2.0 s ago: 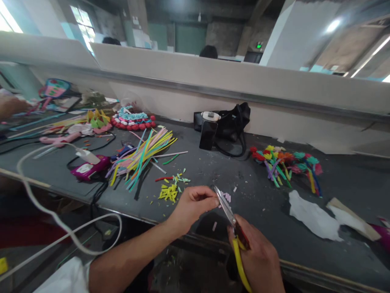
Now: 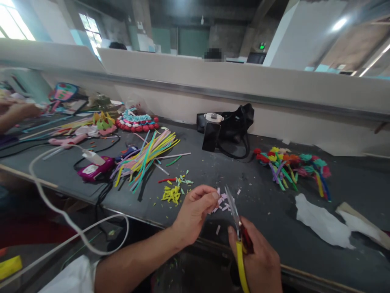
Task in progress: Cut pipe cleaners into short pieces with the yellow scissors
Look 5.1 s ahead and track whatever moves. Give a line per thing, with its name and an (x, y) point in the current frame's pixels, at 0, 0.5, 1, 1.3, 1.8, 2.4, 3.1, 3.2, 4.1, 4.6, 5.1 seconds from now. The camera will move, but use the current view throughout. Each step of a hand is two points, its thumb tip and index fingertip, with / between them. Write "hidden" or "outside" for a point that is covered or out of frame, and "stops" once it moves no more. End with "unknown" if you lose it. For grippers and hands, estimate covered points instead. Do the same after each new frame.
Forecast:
yellow-handled scissors: (238, 230) (234, 230) (234, 230) (233, 229) (247, 228) (251, 228) (239, 226) (236, 226) (236, 228) stops
short lilac pipe cleaner piece: (220, 196) (218, 194) (218, 194) (218, 194) (211, 179) hidden hidden hidden (215, 184) stops
left hand: (219, 195)/(217, 197) (217, 194)/(218, 197) (217, 193)/(218, 197) (218, 194)/(218, 198) (208, 181)/(210, 183) (218, 195)/(216, 197) (220, 188)/(220, 192) (220, 189)/(221, 192) (222, 193)/(221, 197) stops
right hand: (234, 230)/(236, 220) (231, 231)/(233, 219) (232, 231)/(232, 219) (232, 230)/(233, 219) (240, 226)/(243, 220) (242, 228)/(245, 221) (233, 229)/(238, 217) (232, 229)/(236, 217) (233, 230)/(235, 219) (234, 232)/(235, 220) (231, 231)/(234, 219)

